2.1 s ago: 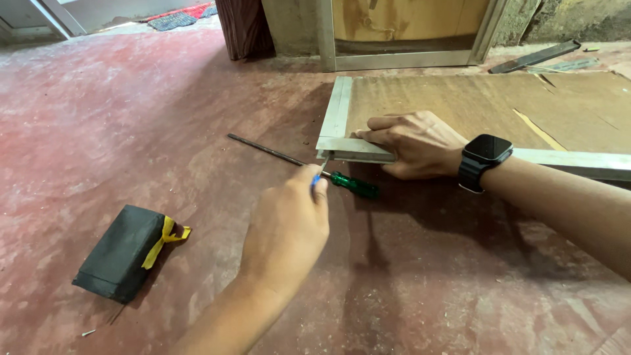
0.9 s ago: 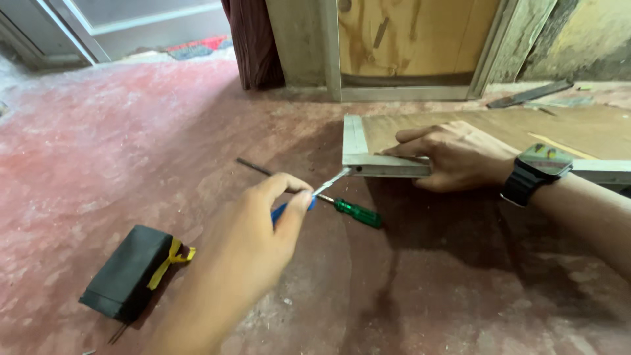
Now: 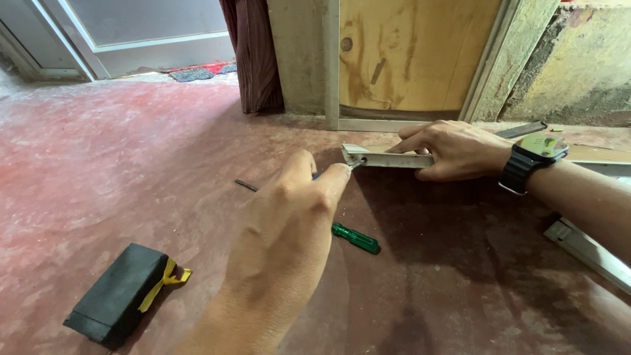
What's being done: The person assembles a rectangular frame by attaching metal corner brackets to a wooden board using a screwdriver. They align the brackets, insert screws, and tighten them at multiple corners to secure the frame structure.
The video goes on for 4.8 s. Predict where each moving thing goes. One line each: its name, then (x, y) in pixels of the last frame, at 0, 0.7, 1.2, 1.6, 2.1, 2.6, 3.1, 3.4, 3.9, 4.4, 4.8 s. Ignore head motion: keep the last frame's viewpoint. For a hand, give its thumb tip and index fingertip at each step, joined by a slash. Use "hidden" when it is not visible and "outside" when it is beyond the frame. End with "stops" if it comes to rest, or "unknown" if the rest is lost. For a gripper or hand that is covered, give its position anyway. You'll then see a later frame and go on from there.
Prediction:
blue-handled screwdriver: (319, 176) (332, 177) (340, 178) (329, 243) (332, 295) (348, 269) (426, 231) (413, 212) (418, 198) (336, 212) (381, 233)
wooden panel with aluminium frame: (513, 153) (519, 152) (514, 153) (505, 194) (487, 205) (556, 175) (618, 149) (630, 158) (621, 164) (602, 165) (584, 167)
left hand: (313, 199)/(333, 180) (339, 180)/(343, 177) (328, 200)/(334, 191) (342, 238)/(342, 228) (324, 299)/(330, 295) (350, 290)/(329, 260) (420, 253)/(413, 199) (407, 238)/(398, 189) (411, 225)/(417, 176) (325, 242)/(322, 191) (370, 254)/(360, 218)
right hand: (417, 175)/(388, 153) (417, 177)/(388, 153) (415, 186)/(383, 161) (413, 251)/(400, 266) (389, 228)/(368, 232) (493, 170)/(448, 177) (591, 111)/(512, 140) (591, 119)/(519, 149) (552, 137)/(488, 164) (527, 149)/(474, 172) (502, 154)/(458, 175)

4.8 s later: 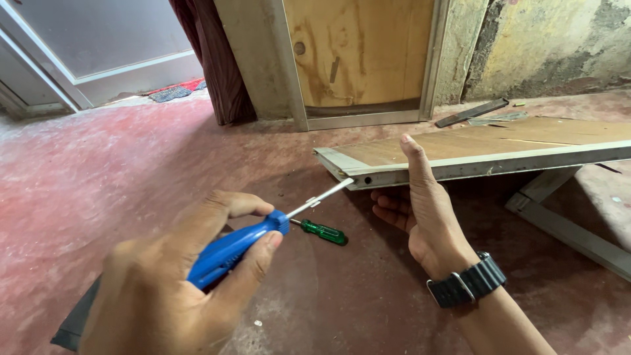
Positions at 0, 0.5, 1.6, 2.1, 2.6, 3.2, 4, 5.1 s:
blue-handled screwdriver: (278, 221) (286, 243) (292, 256) (261, 177) (482, 169) (556, 232) outside (409, 273)
wooden panel with aluminium frame: (488, 144) (469, 151) (457, 159) (502, 151) (598, 124) (608, 142) (613, 158) (594, 159)
left hand: (268, 240)/(261, 210) (281, 262)/(270, 238) (291, 271)/(275, 251) (248, 202)/(257, 171) (448, 197)/(452, 157) (518, 244)/(535, 203) outside (400, 293)/(400, 248)
right hand: (406, 141)/(387, 164) (384, 156)/(370, 177) (363, 172)/(350, 195) (444, 139)/(415, 166) outside outside outside outside

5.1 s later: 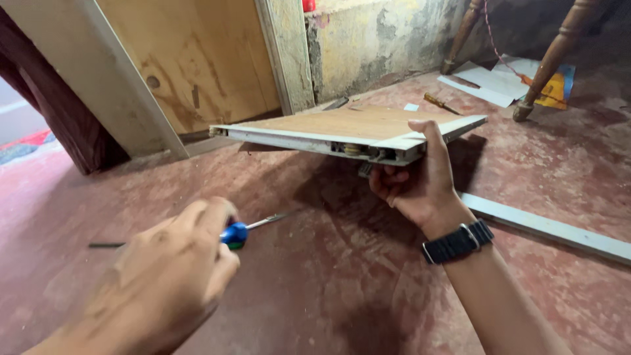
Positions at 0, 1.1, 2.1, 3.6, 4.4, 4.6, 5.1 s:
blue-handled screwdriver: (238, 233) (322, 204) (342, 194) (269, 198) (236, 256) (238, 259) (225, 259)
wooden panel with aluminium frame: (355, 126) (351, 124) (360, 122) (347, 136) (312, 168) stops
left hand: (234, 249)/(227, 218) (319, 173)/(376, 158) (281, 166)/(357, 171) (293, 188)/(287, 207) (258, 243)/(252, 257) (255, 246)/(250, 266) (239, 250)/(239, 263)
right hand: (413, 121)/(389, 141) (410, 121)/(388, 146) (411, 120)/(391, 150) (381, 145)/(363, 165) (321, 229)/(341, 214) (313, 253)/(307, 221) (308, 239)/(321, 223)

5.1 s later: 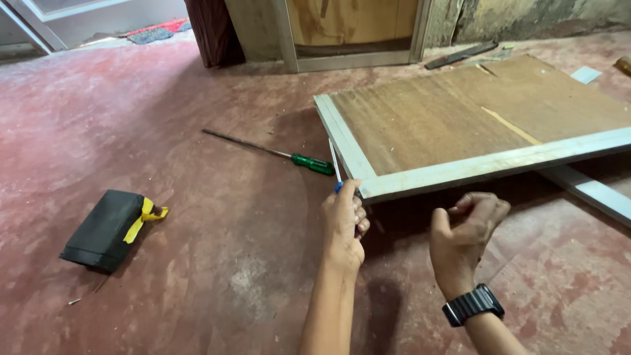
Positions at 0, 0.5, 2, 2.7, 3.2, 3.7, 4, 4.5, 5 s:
blue-handled screwdriver: (340, 185) (337, 197) (401, 247) (411, 248) (403, 215) (396, 252) (383, 253) (383, 260) (378, 262)
wooden panel with aluminium frame: (473, 120) (456, 126) (526, 127) (524, 129) (519, 132) (508, 138) (502, 141) (493, 146) (486, 149)
left hand: (356, 182)/(352, 194) (347, 193)/(348, 205) (410, 243)/(398, 234) (421, 247)/(403, 226) (429, 252)/(393, 223) (384, 245)/(371, 228) (384, 253)/(369, 240) (390, 252)/(386, 243) (372, 251)/(387, 239)
right hand: (432, 197)/(452, 186) (393, 181)/(378, 192) (425, 158)/(410, 163) (420, 165)/(403, 171) (418, 169)/(402, 176) (404, 181)/(389, 187) (399, 186)/(386, 193) (396, 192)/(382, 199) (397, 216)/(411, 225)

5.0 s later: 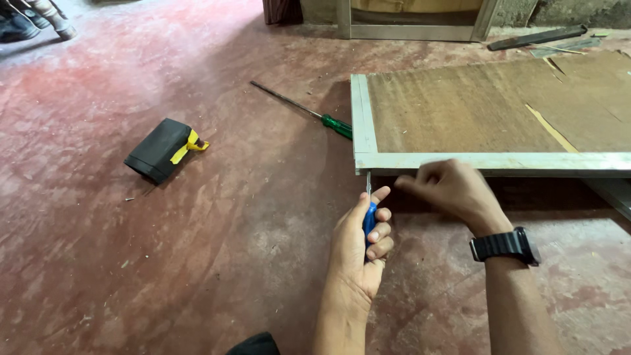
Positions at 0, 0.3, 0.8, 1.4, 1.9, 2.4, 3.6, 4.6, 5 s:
blue-handled screwdriver: (370, 207) (362, 205) (356, 208) (357, 206) (349, 193) (323, 73) (353, 55) hidden hidden
wooden panel with aluminium frame: (508, 113) (508, 113) (508, 113) (506, 105) (513, 101) (543, 54) (545, 48) (567, 47) (567, 51)
left hand: (365, 194)/(385, 190) (372, 198)/(377, 205) (374, 212)/(369, 198) (372, 209)/(369, 190) (360, 193)/(362, 181) (329, 82)/(317, 65) (345, 74)/(347, 31) (370, 70)/(366, 80) (379, 93)/(375, 86)
right hand: (404, 175)/(417, 189) (422, 181)/(430, 175) (399, 170)/(399, 174) (406, 184)/(422, 141) (425, 150)/(416, 129) (436, 98)/(439, 74) (438, 96)/(437, 67) (439, 96)/(438, 66) (441, 89)/(433, 63)

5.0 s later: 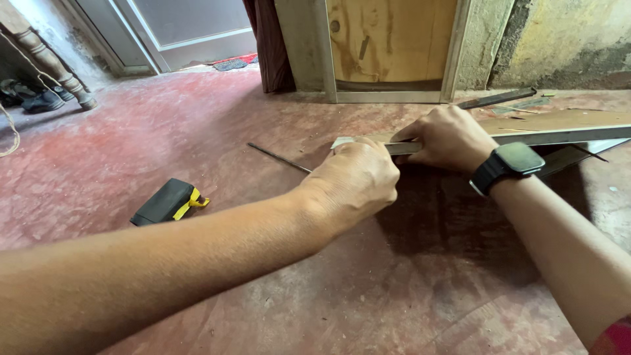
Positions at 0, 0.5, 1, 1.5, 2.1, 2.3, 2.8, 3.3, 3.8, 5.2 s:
blue-handled screwdriver: hidden (329, 190) (308, 140) (324, 152) (329, 152) hidden hidden hidden hidden hidden
wooden panel with aluminium frame: (498, 128) (476, 148) (485, 120) (484, 129) (491, 132) (490, 133) (489, 131) (488, 132) (489, 131) (481, 134)
left hand: (346, 172)/(342, 167) (318, 201)/(318, 190) (286, 147)/(284, 152) (286, 154)/(296, 152) (290, 155)/(306, 151) (299, 162)/(304, 156) (302, 164)/(306, 159) (302, 172)/(308, 163) (305, 170)/(309, 165) (311, 189)/(312, 180)
right hand: (405, 159)/(396, 137) (397, 190)/(384, 167) (395, 158)/(393, 136) (399, 163)/(395, 138) (397, 166)/(393, 140) (396, 167)/(392, 141) (394, 167)/(390, 140) stops

